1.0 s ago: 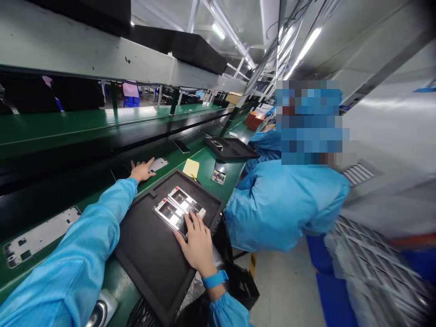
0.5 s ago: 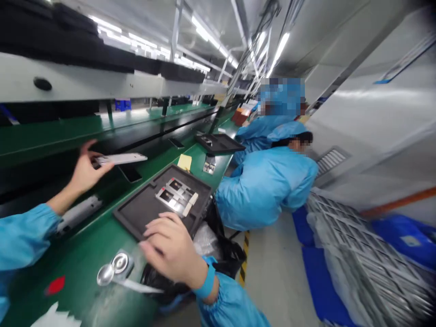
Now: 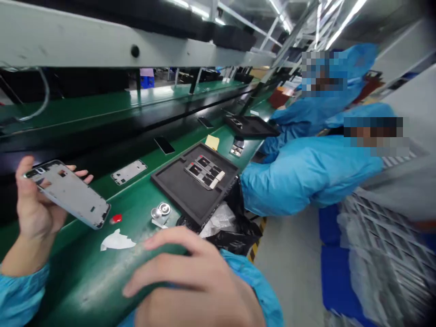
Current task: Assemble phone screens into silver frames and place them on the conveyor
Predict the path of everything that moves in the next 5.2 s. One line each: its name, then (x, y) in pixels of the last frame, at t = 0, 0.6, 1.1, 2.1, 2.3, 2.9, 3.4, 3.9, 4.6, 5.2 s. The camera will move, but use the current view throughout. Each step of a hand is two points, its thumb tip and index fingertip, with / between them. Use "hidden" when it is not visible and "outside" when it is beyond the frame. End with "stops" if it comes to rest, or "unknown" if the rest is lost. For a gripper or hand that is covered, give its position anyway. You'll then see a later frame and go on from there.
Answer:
silver phone frame: (70, 193) (24, 216) (43, 218) (85, 231) (90, 239) (29, 231) (33, 256) (40, 230) (13, 236) (34, 241)
phone screen panel: (201, 175) (196, 173) (196, 172) (86, 194) (100, 200) (16, 179) (69, 195) (102, 224) (79, 237) (47, 230)
left hand: (17, 174)/(37, 157) outside outside/(19, 171) (62, 254)/(104, 200) (93, 269)/(101, 208) outside/(40, 166) outside/(73, 186) outside/(46, 168) outside/(12, 176) (7, 213)/(37, 188)
right hand: (127, 312)/(136, 323) (193, 180)/(202, 175) (191, 181)/(204, 173) (107, 202)/(113, 181) (105, 195)/(115, 190) (117, 219)/(117, 223) (110, 202)/(91, 229) (104, 261)/(104, 215) (87, 269)/(79, 229) (62, 261)/(80, 204)

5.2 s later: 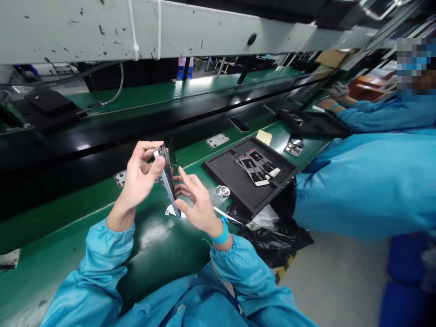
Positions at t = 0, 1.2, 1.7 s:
silver phone frame: (166, 182) (185, 203) (157, 181)
phone screen panel: (171, 177) (186, 202) (158, 179)
left hand: (163, 156)/(161, 146) (186, 169)/(198, 170) (127, 138)/(143, 138)
right hand: (172, 203)/(175, 166) (194, 170)/(197, 191) (176, 201)/(178, 219)

